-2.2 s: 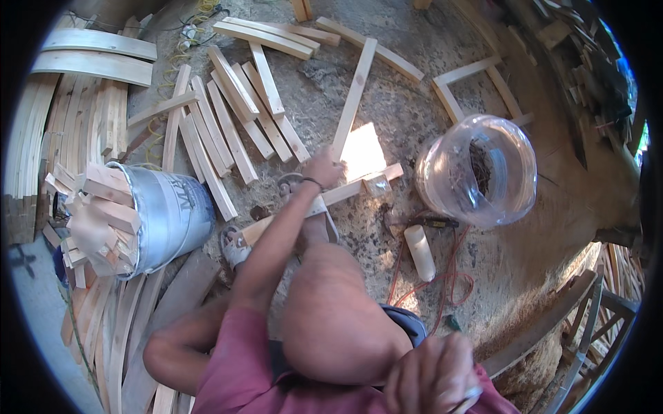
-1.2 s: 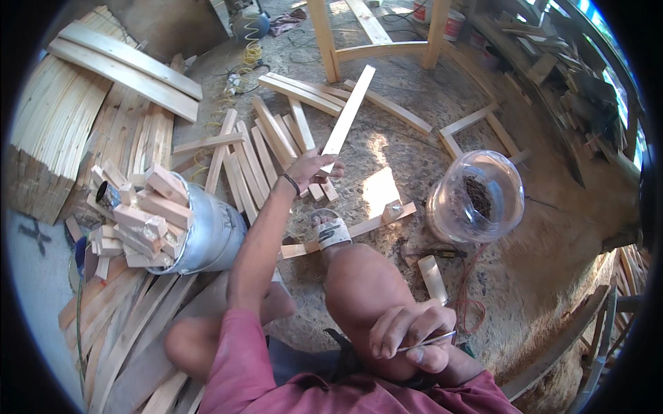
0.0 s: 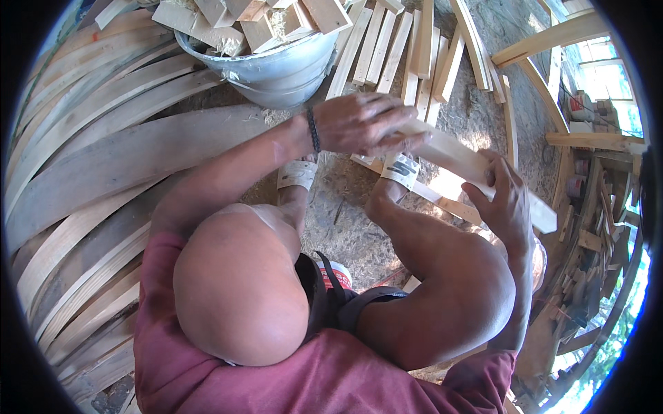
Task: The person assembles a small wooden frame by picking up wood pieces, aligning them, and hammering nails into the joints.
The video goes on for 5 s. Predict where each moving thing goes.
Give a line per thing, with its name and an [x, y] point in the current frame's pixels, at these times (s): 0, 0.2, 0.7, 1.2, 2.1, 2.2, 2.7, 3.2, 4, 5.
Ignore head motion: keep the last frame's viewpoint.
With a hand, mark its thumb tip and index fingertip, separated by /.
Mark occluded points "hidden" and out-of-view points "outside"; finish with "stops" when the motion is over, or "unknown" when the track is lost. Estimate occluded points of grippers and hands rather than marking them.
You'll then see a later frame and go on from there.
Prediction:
long pale wooden slat: [471, 168] [447, 184] [437, 193] [435, 195] [433, 194] [432, 193] [433, 195] stops
left hand: [396, 127]/[432, 138] [380, 161]/[400, 110] [357, 167]/[373, 141] [358, 162]/[376, 141] [361, 163]/[372, 142] stops
right hand: [466, 189]/[482, 164] [449, 204]/[463, 188] [415, 248]/[424, 221] [411, 252]/[420, 227] [391, 154]/[391, 145] [381, 153]/[382, 142] [373, 151]/[379, 142] [375, 149]/[380, 145] [368, 150]/[373, 142] [371, 153]/[377, 145]

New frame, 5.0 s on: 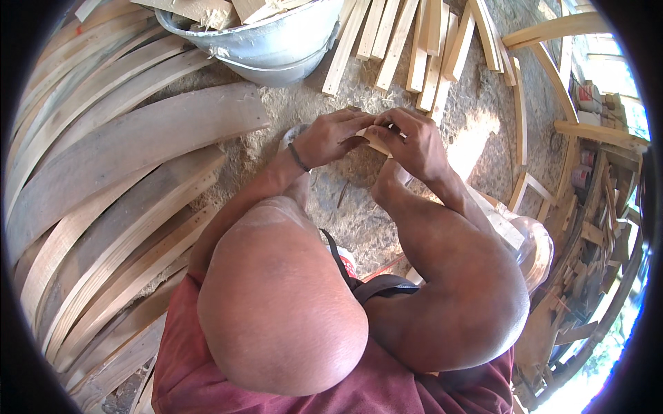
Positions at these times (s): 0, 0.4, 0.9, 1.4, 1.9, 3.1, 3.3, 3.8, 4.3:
metal nail: [380, 125] [373, 124] [373, 128] [371, 127] [369, 128] [369, 129] [369, 130] [361, 128] [342, 121]
left hand: [365, 141]/[375, 118] [359, 141]/[372, 116] [362, 142]/[380, 116] [361, 140]/[380, 115] [358, 141]/[376, 116] [356, 142]/[371, 117] [358, 143]/[372, 118] [354, 139]/[365, 118] [345, 133]/[349, 111]
right hand: [373, 134]/[380, 124] [372, 140]/[375, 119] [429, 194]/[437, 164] [430, 188]/[438, 163] [431, 184]/[441, 161] [437, 190]/[458, 157] [438, 199]/[457, 166] [433, 193]/[443, 168] [444, 240]/[461, 235]

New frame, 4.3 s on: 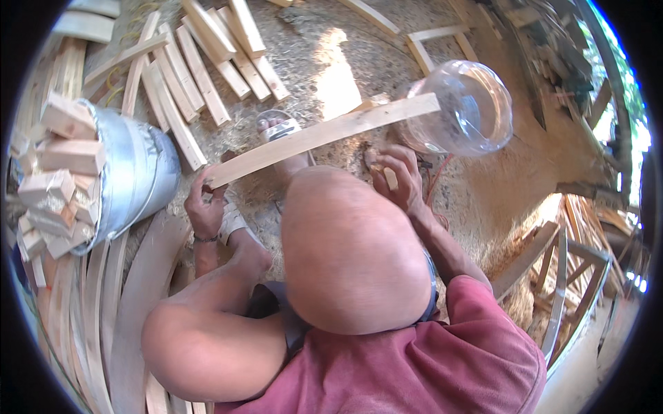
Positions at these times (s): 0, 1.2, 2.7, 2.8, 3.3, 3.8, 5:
long pale wooden slat: [321, 135] [323, 133] [313, 129] [311, 129] [304, 131] [298, 136] [287, 141]
claw hammer: [388, 162] hidden [419, 151] [417, 145] [572, 128] [464, 27] [429, 74]
metal nail: [210, 181] [217, 175] [215, 174] [214, 174] [219, 170] [230, 162] [238, 165]
left hand: [222, 185]/[207, 170] [224, 184]/[210, 165] [224, 183]/[209, 165] [226, 182]/[211, 164] [228, 181]/[214, 162] [233, 179]/[220, 153] [238, 183]/[226, 155]
right hand: [372, 175]/[375, 159] [412, 168]/[414, 159] [428, 164]/[442, 164] [427, 164]/[440, 164] [547, 158]/[534, 153] [485, 75]/[475, 63] [443, 74]/[451, 88]

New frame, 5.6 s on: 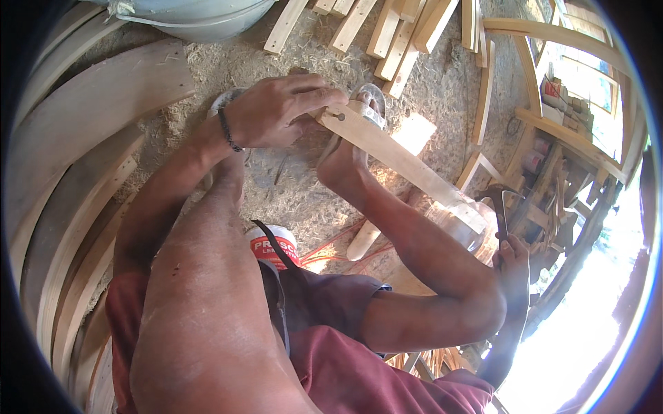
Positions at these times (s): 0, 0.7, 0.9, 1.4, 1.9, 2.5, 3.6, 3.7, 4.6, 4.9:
long pale wooden slat: [409, 167] [410, 164] [408, 163] [407, 162] [406, 163] [406, 163] [407, 162] [406, 162] [457, 198] [474, 229]
claw hammer: [502, 223] [516, 210] [510, 197] [486, 177] [478, 185] [477, 187] [480, 185] [480, 185] [571, 293] [528, 296]
metal nail: [337, 117] [338, 117] [338, 117] [339, 116] [337, 118] [334, 118] [333, 118] [333, 118] [315, 108] [301, 94]
left hand: [314, 124]/[341, 100] [314, 122]/[344, 98] [313, 123]/[344, 99] [310, 124]/[341, 97] [314, 121]/[340, 99] [311, 124]/[340, 98] [319, 127]/[334, 95] [320, 127]/[335, 95] [310, 126]/[328, 91] [296, 114]/[313, 78]
right hand: [507, 243]/[503, 238] [512, 244]/[516, 228] [505, 228]/[506, 210] [485, 211]/[483, 192] [479, 214]/[476, 197] [479, 216]/[476, 197] [482, 214]/[478, 194] [483, 215]/[479, 195] [559, 304]/[559, 282] [532, 298]/[538, 287]

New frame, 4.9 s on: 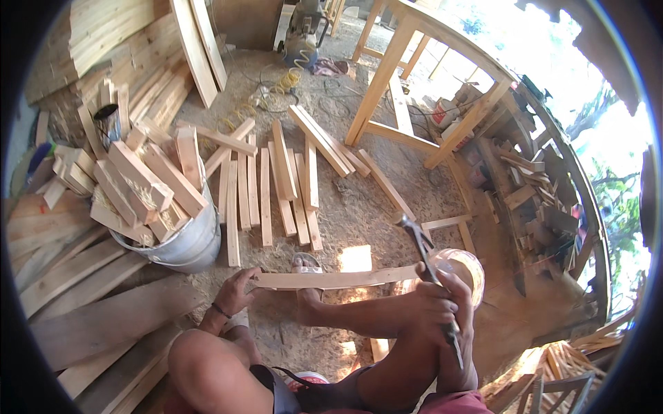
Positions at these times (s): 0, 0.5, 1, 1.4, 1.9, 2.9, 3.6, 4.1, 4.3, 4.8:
long pale wooden slat: [340, 279] [342, 297] [342, 297] [348, 276] [348, 275] [345, 277] [339, 278] stops
claw hammer: [430, 274] [427, 281] [440, 267] [449, 271] [445, 280] [379, 257] [344, 255] [341, 257] stops
metal nail: [257, 279] [259, 281] [263, 283] [269, 271] stops
left hand: [259, 291]/[255, 269] [220, 289]/[218, 269] [232, 281]/[216, 265] [283, 283]/[258, 269] [283, 283]/[262, 270] [290, 281]/[262, 277] stops
right hand: [442, 270]/[424, 263] [433, 258]/[418, 256] [448, 247]/[434, 248] [461, 247]/[436, 247] [448, 243]/[416, 245] [371, 289]/[375, 271] [340, 281]/[346, 266] stops

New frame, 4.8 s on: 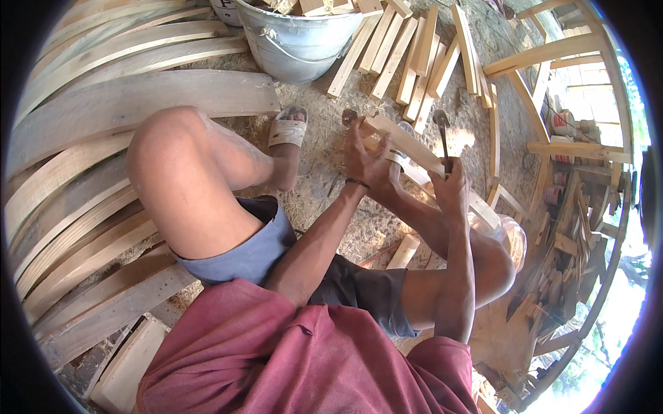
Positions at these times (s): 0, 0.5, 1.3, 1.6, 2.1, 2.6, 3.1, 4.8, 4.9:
claw hammer: [445, 152] [444, 153] [431, 149] [414, 145] [411, 137] [420, 137] [416, 144] [568, 197] [555, 190]
left hand: [388, 136]/[363, 117] [390, 136]/[365, 118] [391, 127]/[370, 114] [391, 127]/[368, 112] [393, 128]/[355, 109] [393, 131]/[356, 111] [395, 131]/[358, 110] [403, 137]/[356, 119] [402, 136]/[355, 118]
right hand: [432, 172]/[445, 162] [432, 172]/[444, 164] [421, 171]/[426, 161] [409, 166]/[412, 157] [416, 158]/[414, 153] [424, 154]/[423, 150] [418, 154]/[414, 158] [510, 166]/[492, 180] [491, 164]/[476, 176]

